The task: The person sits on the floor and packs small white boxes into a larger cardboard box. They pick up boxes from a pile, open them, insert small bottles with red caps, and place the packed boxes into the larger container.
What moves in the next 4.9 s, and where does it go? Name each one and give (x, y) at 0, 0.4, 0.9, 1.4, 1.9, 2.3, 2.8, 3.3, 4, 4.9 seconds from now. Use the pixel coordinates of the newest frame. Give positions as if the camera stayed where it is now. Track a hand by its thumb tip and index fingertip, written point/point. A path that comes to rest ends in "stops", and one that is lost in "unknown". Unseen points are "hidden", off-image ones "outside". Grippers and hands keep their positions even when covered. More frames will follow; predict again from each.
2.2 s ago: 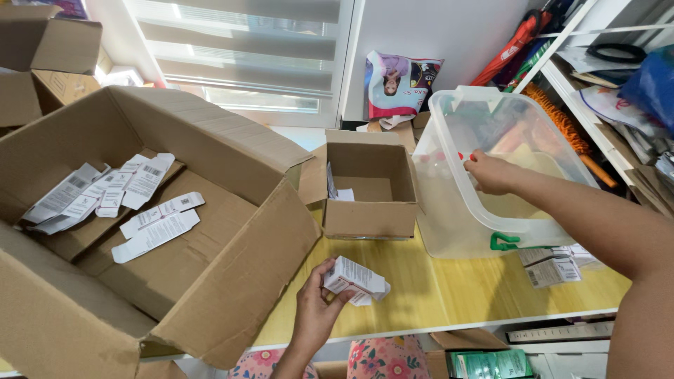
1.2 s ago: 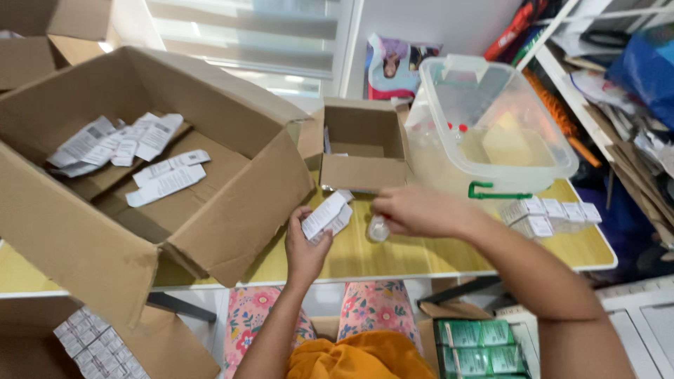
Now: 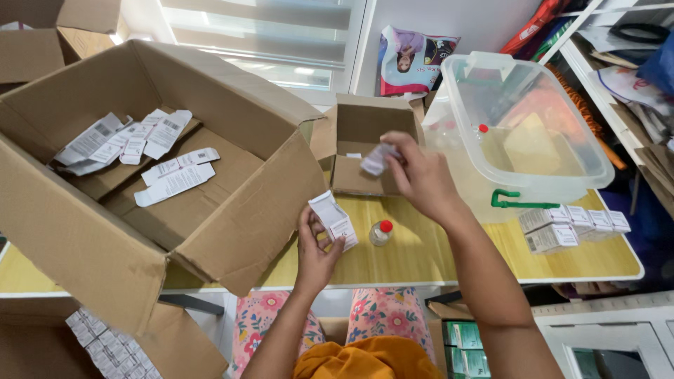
small white medicine carton: (335, 223) (336, 232) (347, 231) (350, 235) (351, 234) (350, 234) (352, 232) (355, 231) stops
small red-capped glass bottle: (381, 233) (379, 235) (383, 236) (369, 217) (369, 215) (365, 226) (359, 229) (363, 224) (361, 232) hidden
folded white paper leaflet: (378, 159) (378, 198) (378, 244) (363, 225) (364, 222) (362, 229) (356, 232) (359, 230) hidden hidden
left hand: (341, 239)/(313, 207) (344, 242)/(322, 213) (349, 243)/(332, 230) (355, 247)/(341, 232) (356, 247)/(343, 231) (356, 246)/(341, 231) (355, 246)/(340, 230) (355, 248)/(340, 231) (356, 248)/(341, 231) (353, 244)/(353, 225)
right hand: (390, 160)/(388, 143) (396, 228)/(381, 215) (380, 252)/(380, 219) (370, 230)/(365, 198) (375, 234)/(367, 201) (377, 234)/(370, 214) (368, 239)/(353, 216) (369, 225)/(362, 206) (361, 240)/(360, 224) (374, 220)/(374, 209)

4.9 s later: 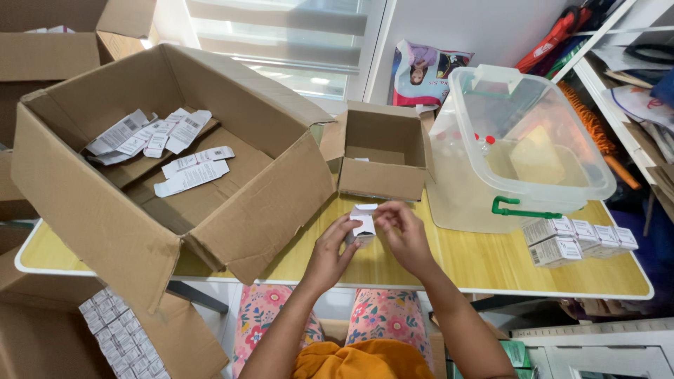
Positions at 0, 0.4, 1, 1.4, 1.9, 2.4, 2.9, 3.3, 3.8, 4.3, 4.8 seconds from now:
small white medicine carton: (361, 225) (359, 229) (372, 234) (612, 283) (585, 253) hidden hidden hidden (589, 244) stops
small white medicine carton: (192, 179) (192, 179) (192, 179) (192, 179) (192, 179) (192, 179) (182, 180) (153, 124) (368, 235) (350, 215) (357, 229)
flat white carton with purple print: (198, 160) (198, 160) (198, 160) (198, 160) (198, 160) (198, 160) (182, 159) (194, 116) (354, 251) stops
large open cardboard box: (177, 169) (177, 169) (177, 169) (177, 169) (177, 169) (169, 167) (155, 162) (169, 169) (196, 163) stops
left hand: (356, 242)/(357, 223) (357, 242)/(342, 224) (370, 258)/(356, 228) (363, 251)/(347, 223) (359, 242)/(351, 219) (243, 223)/(221, 209) (234, 252)/(226, 231) (242, 236)/(220, 215) (360, 250)/(353, 208) (358, 229)/(332, 203) (365, 242)/(342, 214)
right hand: (378, 219)/(379, 209) (370, 234)/(372, 227) (369, 249)/(382, 235) (592, 281)/(618, 281) (592, 261)/(621, 257) (310, 226)/(306, 216) (210, 184)/(200, 152) (211, 135)/(206, 116) (379, 204)/(364, 192) (363, 219)/(365, 203) (372, 211)/(382, 208)

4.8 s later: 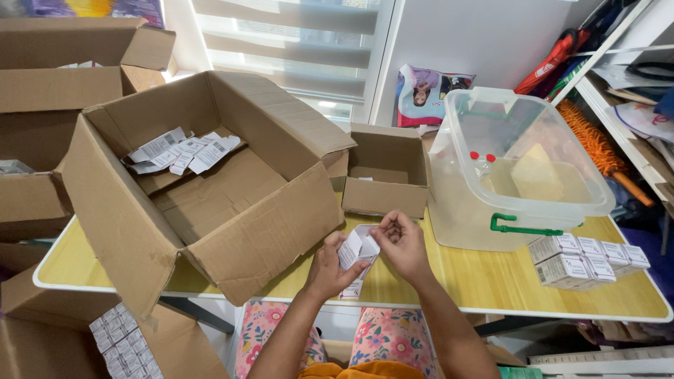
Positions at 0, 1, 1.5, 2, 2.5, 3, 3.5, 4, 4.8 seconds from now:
small white medicine carton: (358, 249) (356, 246) (356, 249) (343, 242) (377, 253) (383, 251) (384, 255) (385, 246) (391, 249)
folded white paper leaflet: hidden hidden hidden hidden hidden hidden (360, 187) (405, 223) (424, 273)
left hand: (366, 264)/(344, 235) (359, 256)/(354, 239) (360, 259)/(345, 237) (335, 243)/(333, 235) (371, 266)/(361, 243) (378, 268)/(368, 238) (379, 271)/(370, 241) (375, 260)/(371, 235) (397, 261)/(391, 233)
right hand: (373, 232)/(383, 229) (376, 231)/(375, 223) (367, 247)/(368, 240) (355, 269)/(358, 235) (395, 261)/(391, 243) (375, 178)/(373, 175) (369, 189)/(367, 184) (410, 217)/(404, 212) (502, 163)/(494, 159)

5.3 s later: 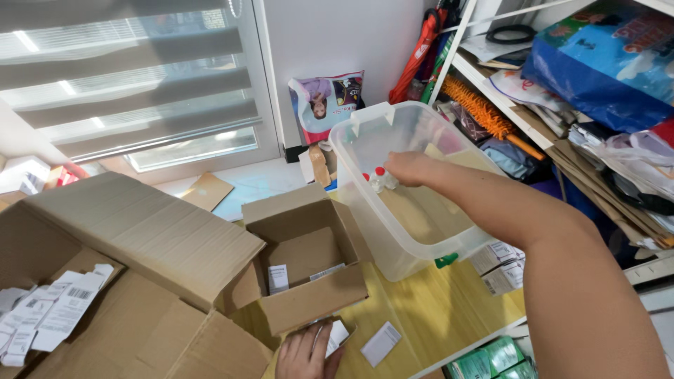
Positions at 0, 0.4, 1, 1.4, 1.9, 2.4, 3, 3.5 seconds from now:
small white medicine carton: (334, 337) (334, 341) (309, 346) (302, 355) stops
folded white paper leaflet: (380, 343) (380, 343) (380, 343) (380, 343) (374, 337) (368, 359) (360, 320) (340, 314)
small red-capped glass bottle: (391, 179) (407, 188) outside outside stops
left hand: (339, 349)/(327, 321) (343, 354)/(324, 326) (320, 357)/(291, 339) (316, 364)/(285, 352) (316, 365)/(285, 351) (313, 367)/(289, 345) (314, 365)/(300, 345) (313, 365)/(300, 346)
right hand: (403, 176)/(393, 170) (412, 181)/(408, 175) (362, 353)/(355, 341) (356, 360)/(343, 337) (384, 352)/(380, 343) (373, 358)/(367, 332) (366, 321)/(370, 311) (346, 326)/(344, 315)

